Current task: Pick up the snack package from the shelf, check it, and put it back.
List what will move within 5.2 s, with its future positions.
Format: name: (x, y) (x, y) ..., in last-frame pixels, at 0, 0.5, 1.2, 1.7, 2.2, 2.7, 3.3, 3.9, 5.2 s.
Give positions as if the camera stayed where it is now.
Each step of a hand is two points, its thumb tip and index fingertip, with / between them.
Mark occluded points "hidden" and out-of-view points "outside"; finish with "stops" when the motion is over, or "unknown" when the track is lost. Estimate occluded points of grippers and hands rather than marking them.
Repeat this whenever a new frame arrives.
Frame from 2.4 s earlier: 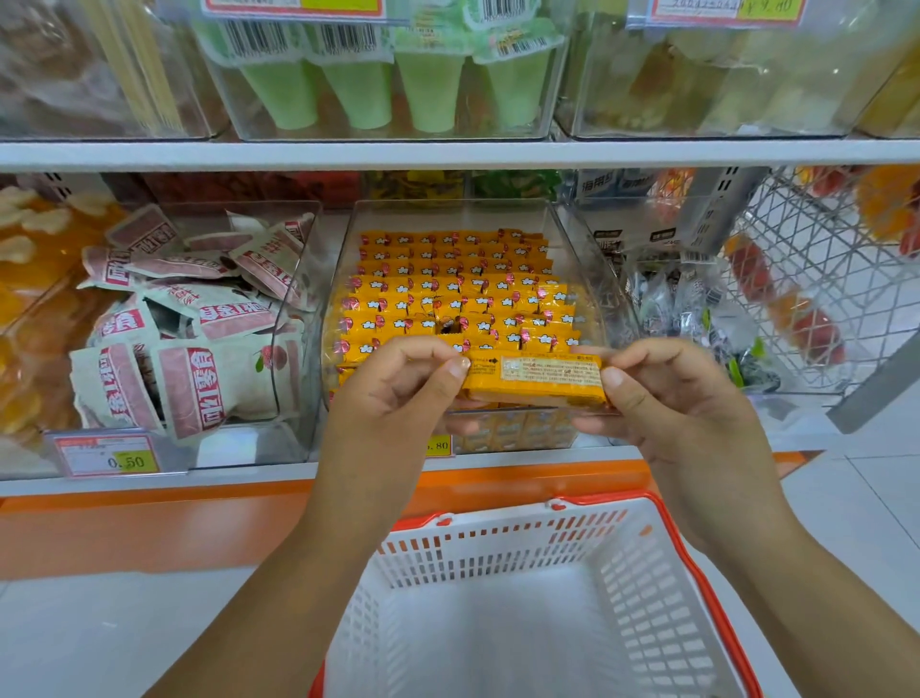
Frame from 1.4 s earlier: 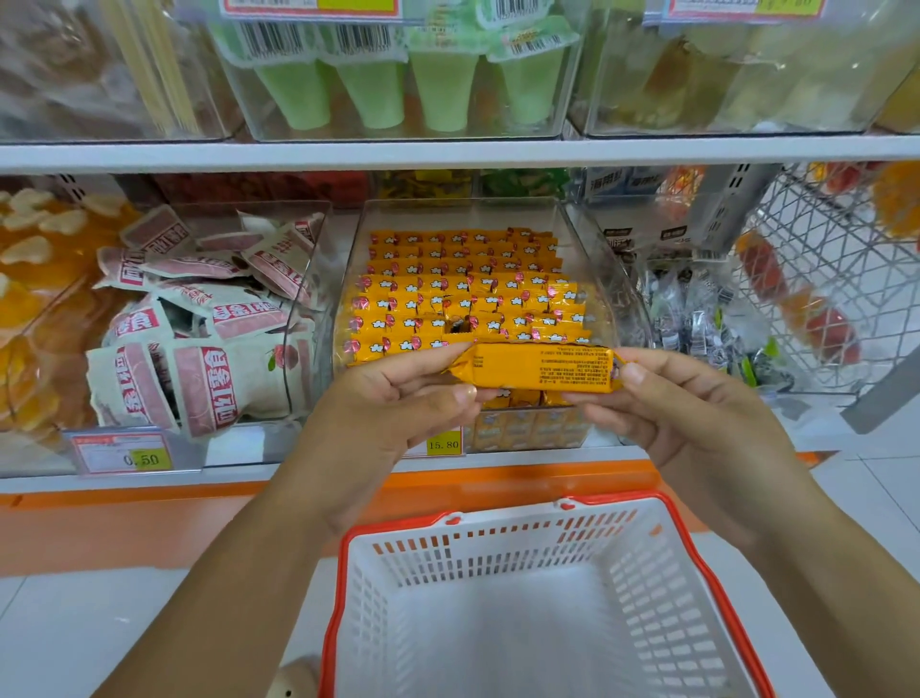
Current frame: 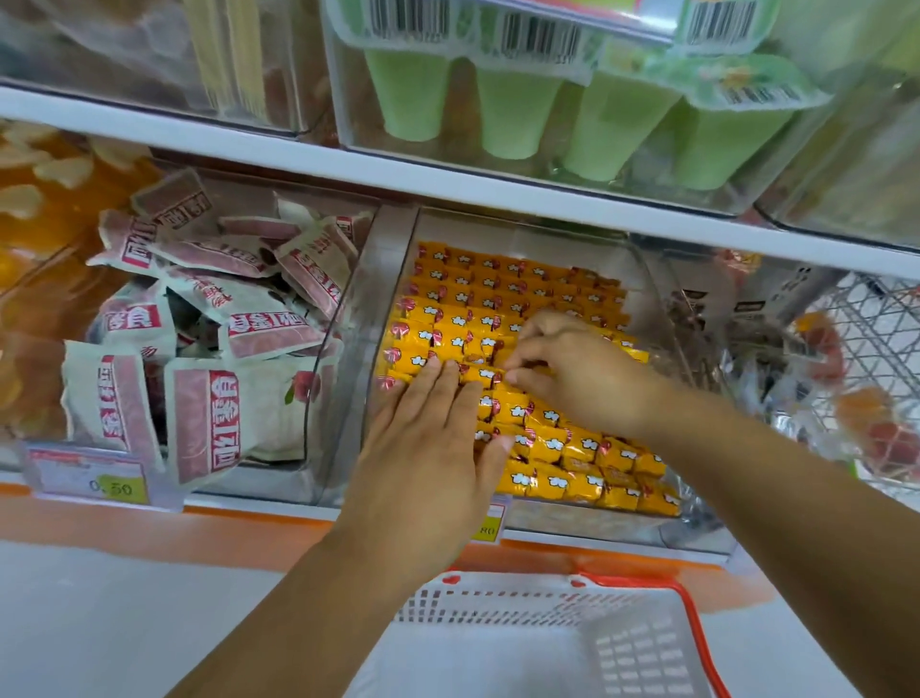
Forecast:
orange snack packet: hidden (482, 359) (632, 514) (641, 532) (649, 526) (655, 522) (633, 514) (636, 519) (619, 479)
left hand: (500, 436)/(467, 407) (508, 435)/(485, 370) (581, 523)/(573, 461) (540, 516)/(584, 465) (533, 483)/(576, 497) (546, 487)/(569, 473) (514, 481)/(557, 457) (523, 473)/(529, 499) (520, 429)/(522, 486)
right hand: (502, 373)/(492, 362) (492, 334)/(489, 341) (750, 565)/(724, 514) (771, 581)/(717, 523) (778, 562)/(756, 551) (796, 578)/(743, 525) (770, 559)/(703, 512) (759, 563)/(749, 572) (702, 502)/(695, 490)

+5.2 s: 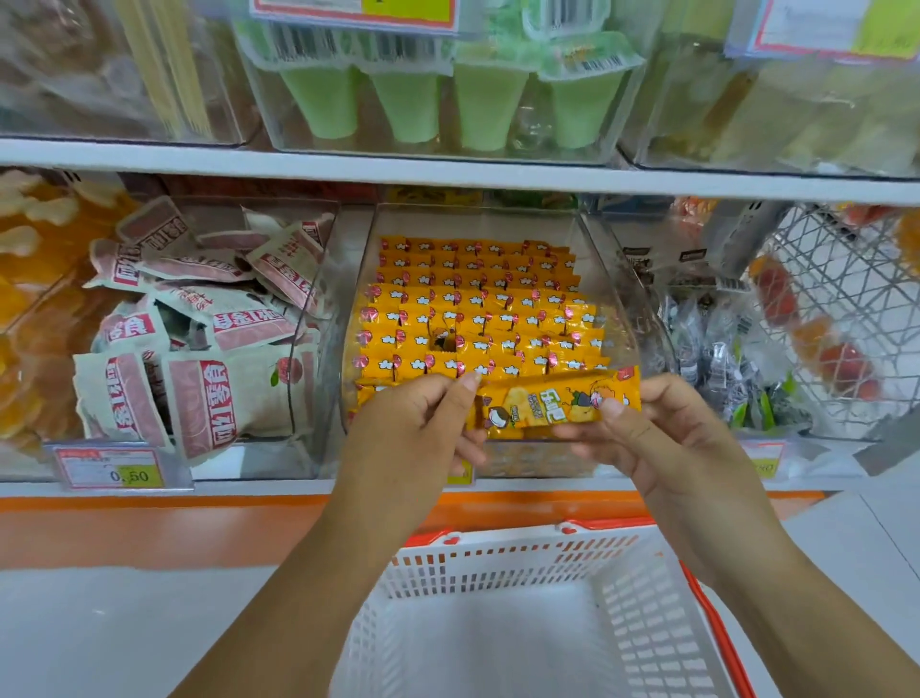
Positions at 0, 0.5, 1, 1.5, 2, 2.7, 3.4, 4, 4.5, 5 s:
orange snack packet: (553, 402) (454, 318) (416, 335) hidden hidden hidden hidden hidden hidden hidden
orange snack packet: hidden hidden hidden (429, 313) (563, 400) (563, 417) (552, 413) (567, 403) (561, 392) (558, 407)
left hand: (471, 375)/(480, 424) (459, 402)/(422, 376) (463, 388)/(428, 354) (462, 390)/(434, 338) (511, 411)/(490, 370) (481, 418)/(503, 381) (471, 393)/(466, 393) (481, 406)/(492, 380) (466, 404)/(481, 373) (475, 384)/(474, 368)
right hand: (612, 402)/(615, 399) (461, 315)/(458, 292) (407, 337)/(408, 329) (449, 286)/(445, 290) (644, 390)/(639, 394) (647, 428)/(622, 407) (643, 420)/(648, 407) (662, 429)/(630, 391) (638, 423)/(616, 387) (658, 424)/(651, 397)

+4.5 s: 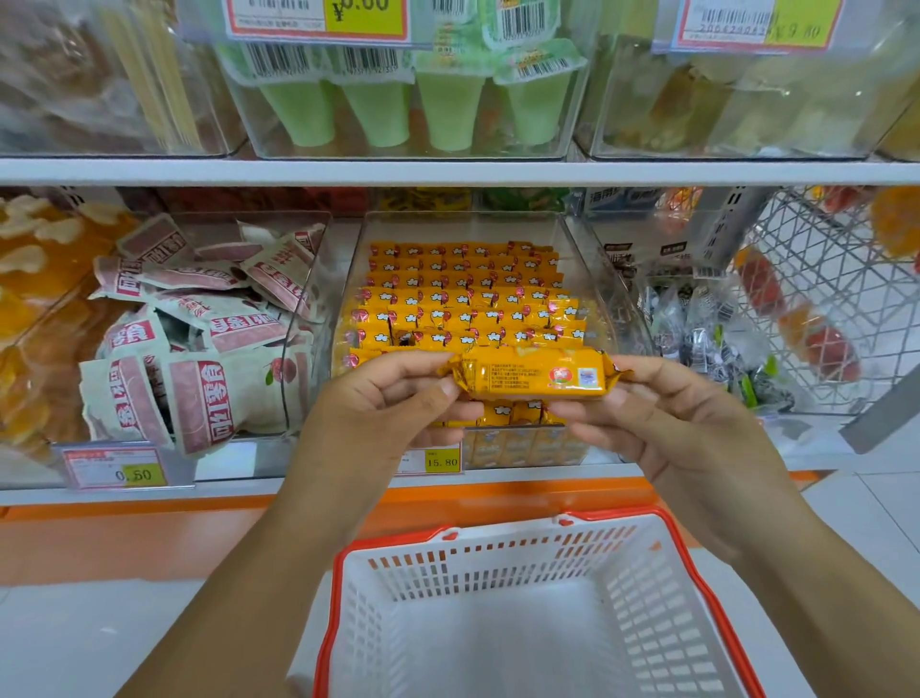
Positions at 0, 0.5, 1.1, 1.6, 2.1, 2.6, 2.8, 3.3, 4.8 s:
orange snack packet: (535, 373) (531, 385) (528, 380) (538, 381) (465, 295) (398, 298) (402, 332) hidden hidden
orange snack packet: hidden hidden hidden hidden hidden hidden hidden (365, 322) (552, 396)
left hand: (446, 388)/(459, 358) (453, 368)/(451, 353) (440, 376)/(456, 354) (462, 397)/(468, 387) (375, 354)/(336, 292) (384, 362)/(372, 321) (388, 360)/(368, 316) (389, 362)/(374, 319) (463, 408)/(487, 357)
right hand: (607, 397)/(589, 366) (620, 394)/(619, 372) (614, 396)/(584, 367) (609, 388)/(605, 375) (492, 291)/(494, 272) (392, 285)/(395, 262) (400, 338)/(400, 331) (362, 306)/(367, 311) (639, 410)/(610, 380)

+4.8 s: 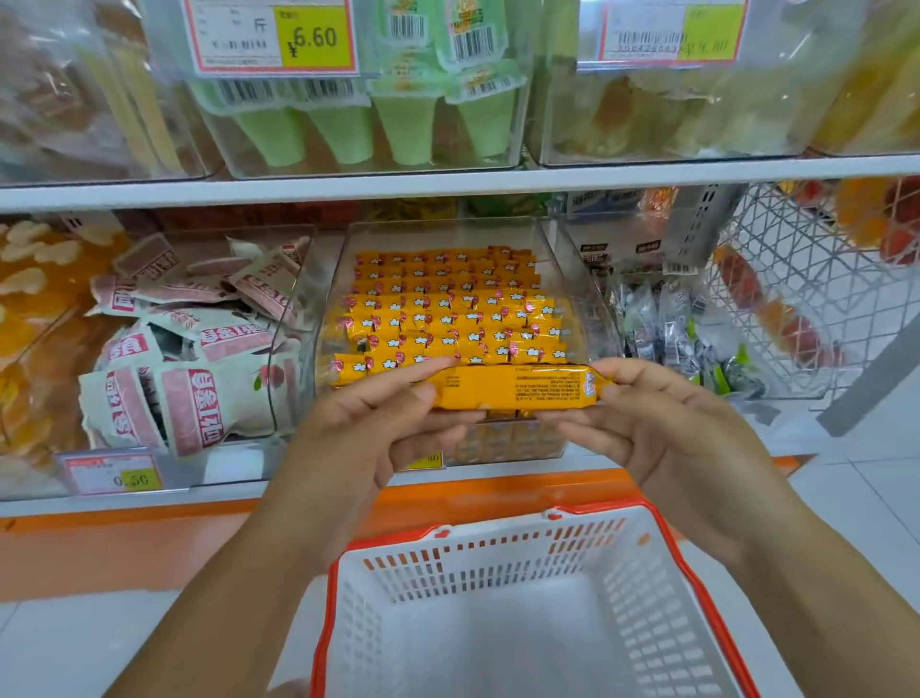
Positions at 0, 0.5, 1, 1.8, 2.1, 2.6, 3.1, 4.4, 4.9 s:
orange snack packet: (515, 387) (498, 389) (496, 381) (499, 374) (498, 388) (491, 388) (483, 384) (356, 317) hidden
left hand: (429, 401)/(453, 353) (417, 373)/(420, 376) (435, 399)/(436, 364) (412, 395)/(426, 377) (408, 375)/(409, 393) (419, 392)/(421, 353) (410, 373)/(421, 356) (419, 366)/(370, 312) (425, 358)/(383, 326)
right hand: (595, 396)/(571, 371) (581, 391)/(594, 386) (573, 406)/(563, 367) (579, 396)/(559, 365) (578, 388)/(568, 390) (565, 410)/(553, 378) (542, 396)/(544, 382) (367, 302)/(364, 296) (362, 281)/(363, 282)

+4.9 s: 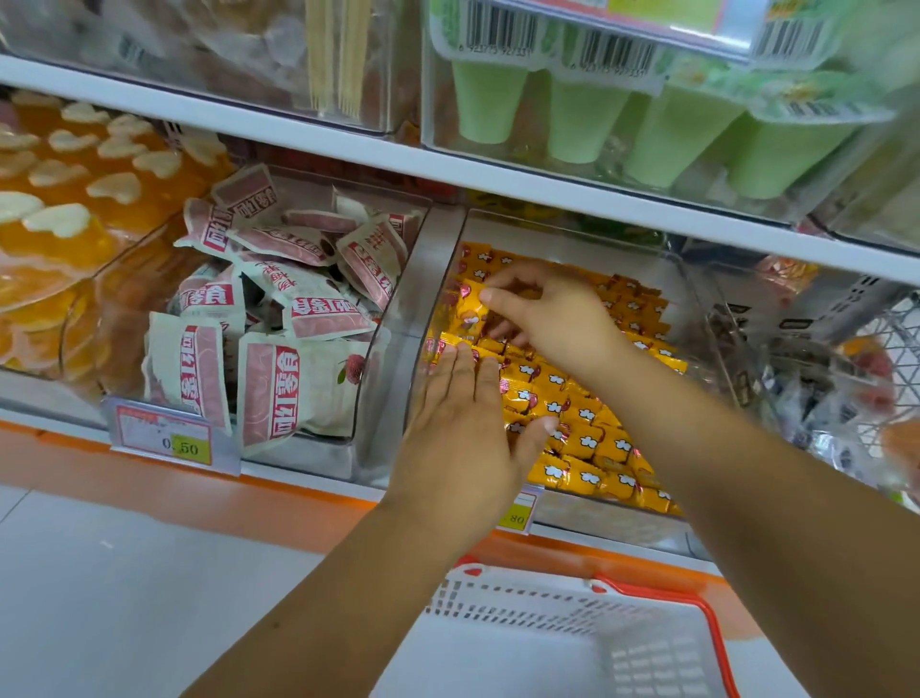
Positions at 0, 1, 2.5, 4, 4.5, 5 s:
orange snack packet: (467, 308) (673, 527) (715, 518) (683, 503) (697, 521) (554, 305)
left hand: (554, 412)/(491, 343) (572, 496)/(605, 466) (599, 489)/(625, 441) (567, 468)/(603, 431) (601, 502)/(628, 511) (451, 371)/(446, 312)
right hand: (483, 286)/(482, 287) (786, 574)/(749, 528) (842, 597)/(800, 536) (831, 582)/(752, 503) (833, 573)/(779, 541) (579, 308)/(595, 289)

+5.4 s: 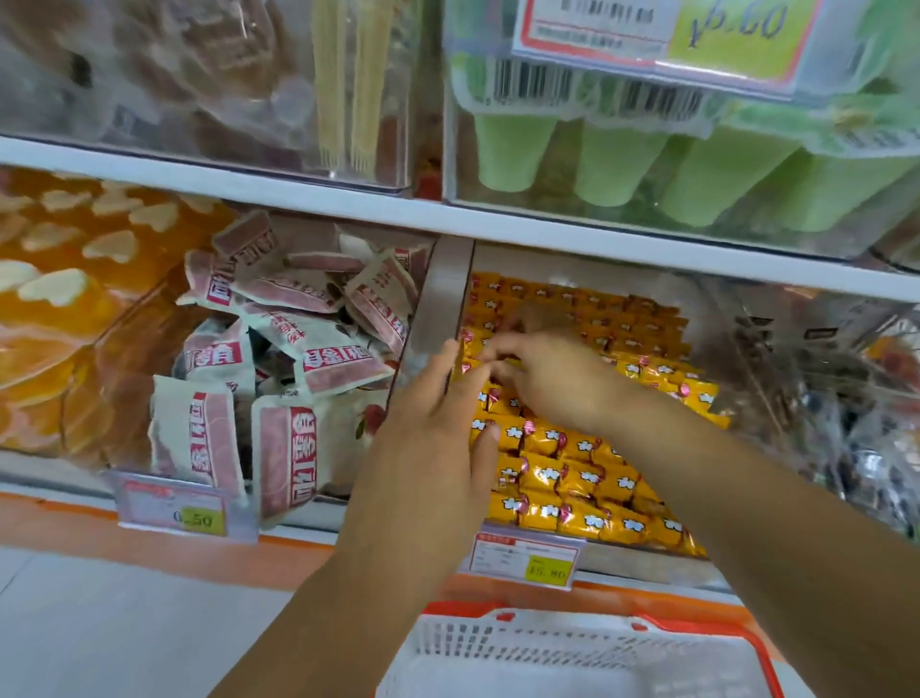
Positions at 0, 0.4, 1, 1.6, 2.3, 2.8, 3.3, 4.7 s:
orange snack packet: hidden (506, 363) (531, 351) (731, 601) (791, 650) (708, 598) (723, 605) (704, 597)
left hand: (493, 417)/(485, 358) (520, 402)/(491, 331) (520, 416)/(494, 344) (662, 606)/(671, 537) (688, 651)/(708, 585) (597, 547)/(641, 564) (602, 562)/(663, 562) (576, 554)/(596, 560)
right hand: (482, 361)/(478, 360) (505, 359)/(510, 361) (560, 327)/(546, 320) outside/(867, 652) (895, 666)/(855, 641) (843, 650)/(768, 579) (843, 622)/(831, 574) (882, 675)/(823, 631)

